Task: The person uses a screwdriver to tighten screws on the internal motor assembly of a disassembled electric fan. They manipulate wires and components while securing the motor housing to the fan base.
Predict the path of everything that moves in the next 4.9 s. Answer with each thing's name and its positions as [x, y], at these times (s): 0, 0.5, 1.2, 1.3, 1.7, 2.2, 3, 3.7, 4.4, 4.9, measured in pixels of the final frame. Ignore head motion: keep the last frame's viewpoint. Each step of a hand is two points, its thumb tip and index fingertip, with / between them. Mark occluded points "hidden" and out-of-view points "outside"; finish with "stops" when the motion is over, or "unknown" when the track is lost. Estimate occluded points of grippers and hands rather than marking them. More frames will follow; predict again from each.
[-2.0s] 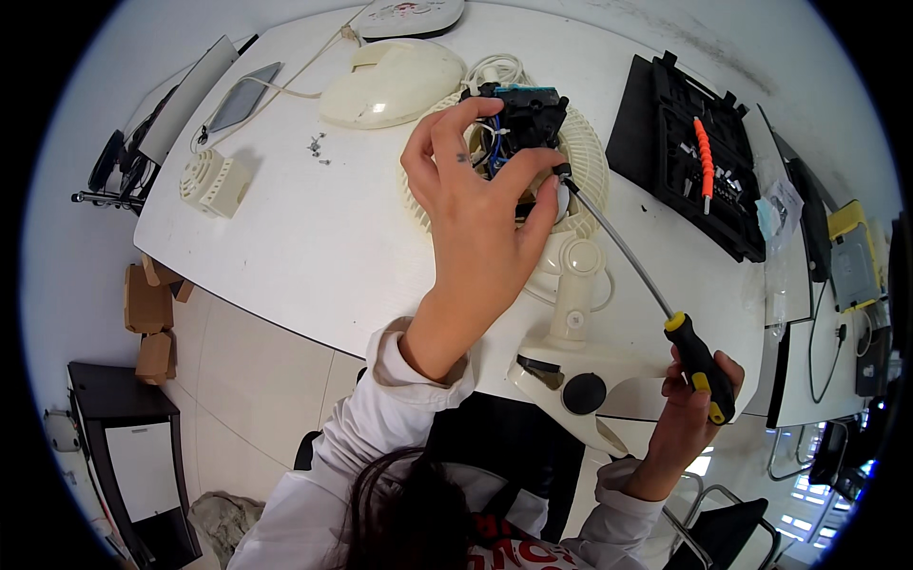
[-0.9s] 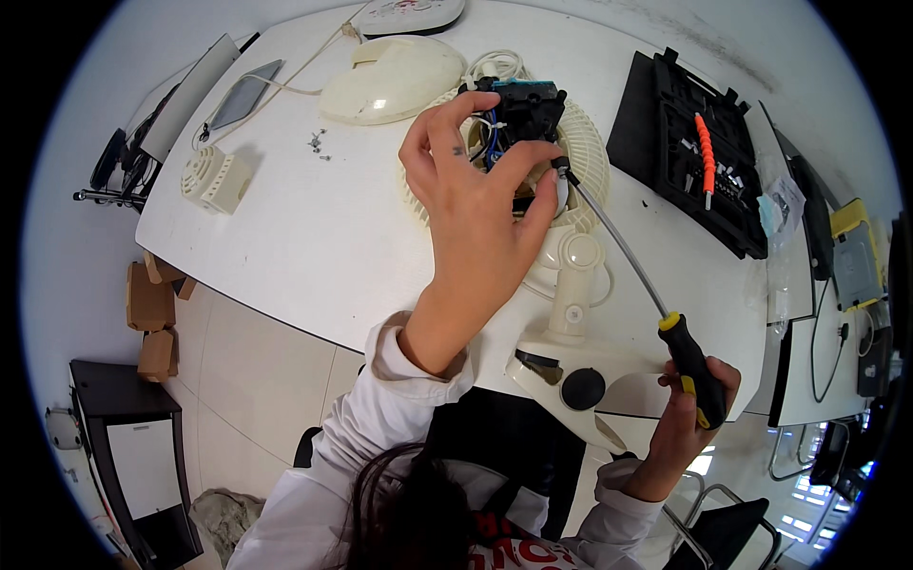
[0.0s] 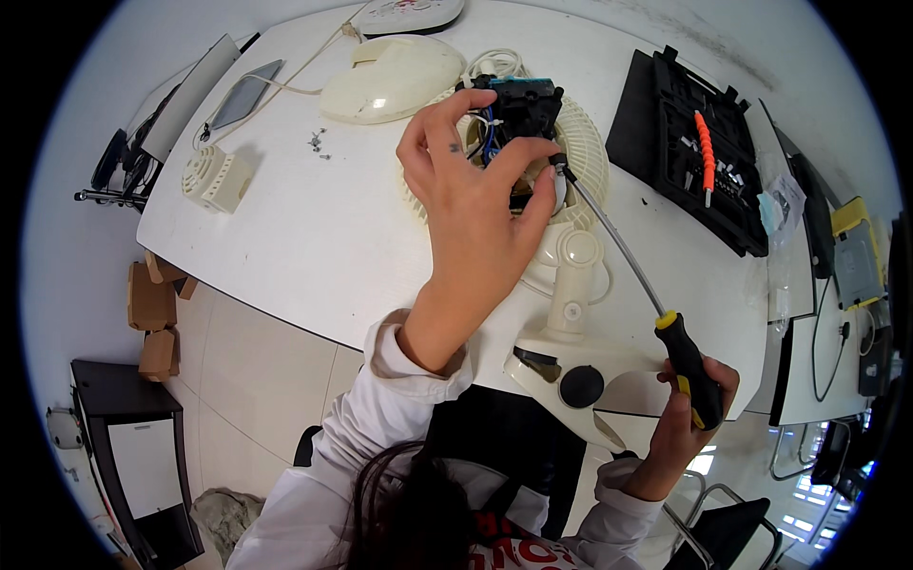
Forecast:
screwdriver with black and yellow handle: [668, 322] [666, 322] [663, 322] [664, 323] [639, 340] [615, 348] [619, 339] [643, 336] [777, 320] [765, 218]
left hand: [539, 176]/[549, 157] [539, 177]/[550, 158] [538, 175]/[549, 156] [539, 176]/[550, 157] [539, 175]/[550, 154] [537, 176]/[548, 154] [533, 175]/[543, 156] [532, 181]/[541, 161] [536, 183]/[534, 167] [571, 198]/[564, 180]
right hand: [674, 401]/[705, 361] [671, 401]/[704, 361] [666, 401]/[701, 359] [665, 403]/[701, 359] [616, 411]/[661, 392] [570, 465]/[611, 409] [620, 436]/[659, 385] [652, 424]/[680, 392] [821, 390]/[824, 344] [832, 278]/[819, 236]

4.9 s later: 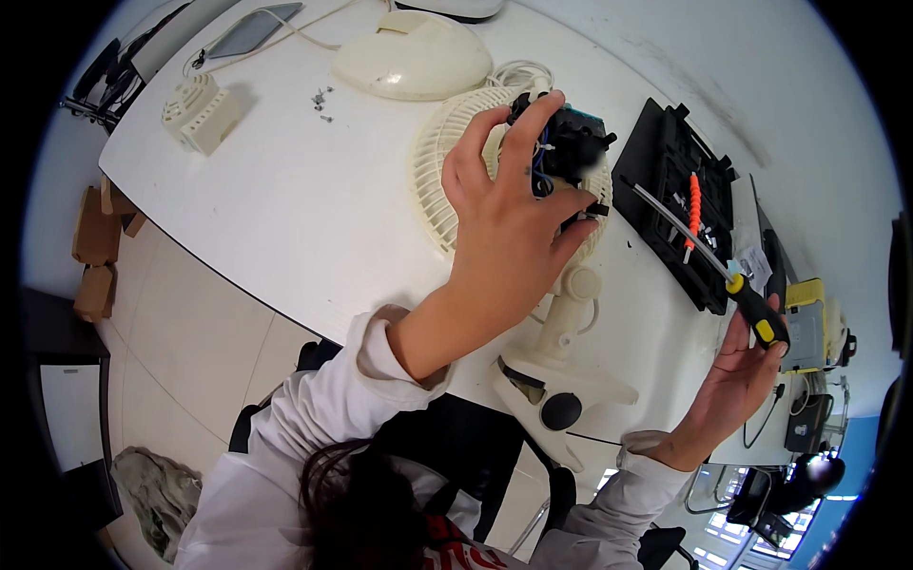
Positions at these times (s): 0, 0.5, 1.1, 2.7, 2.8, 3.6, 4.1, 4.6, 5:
screwdriver with black and yellow handle: [736, 285] [768, 292] [754, 284] [754, 278] [758, 274] [753, 278] [758, 267] [763, 205] [763, 191]
right hand: [785, 349]/[780, 311] [819, 359]/[818, 315] [819, 348]/[820, 301] [819, 339]/[819, 293] [821, 341]/[821, 293] [817, 342]/[818, 296] [826, 320]/[818, 276] [837, 206]/[815, 188] [840, 179]/[817, 168]

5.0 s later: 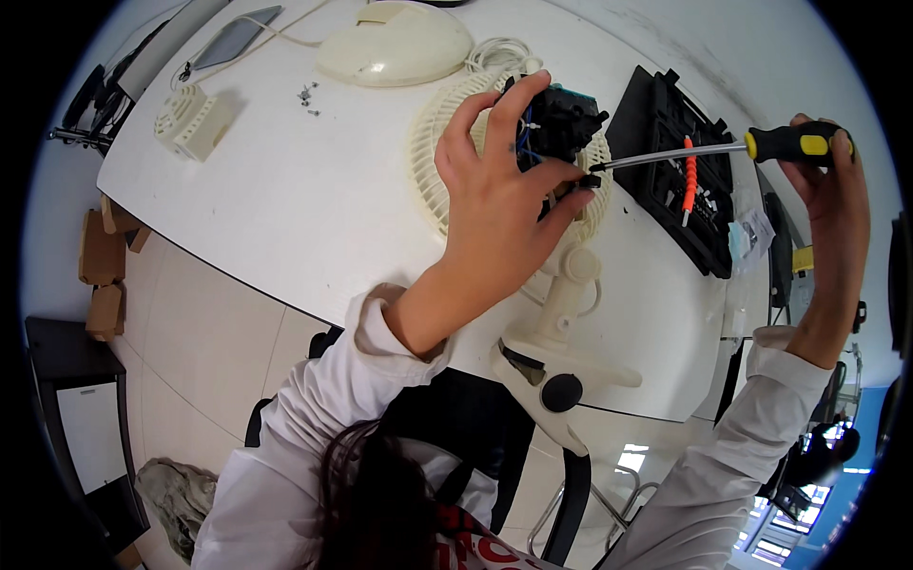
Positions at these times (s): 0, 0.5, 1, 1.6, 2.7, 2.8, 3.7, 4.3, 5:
screwdriver with black and yellow handle: [753, 145] [768, 225] [640, 196] [647, 179] [642, 157] [642, 158] [640, 166] stops
left hand: [568, 198]/[570, 182] [556, 201]/[562, 183] [557, 204]/[565, 186] [559, 204]/[564, 188] [555, 212]/[564, 189] [556, 213]/[568, 192] unknown
right hand: [830, 128]/[806, 119] [772, 155]/[767, 133] [595, 198]/[597, 169] [598, 190]/[594, 155] [594, 180]/[592, 155] [597, 182]/[595, 156] [593, 191]/[600, 168] [593, 191]/[601, 171] [593, 180]/[597, 162]

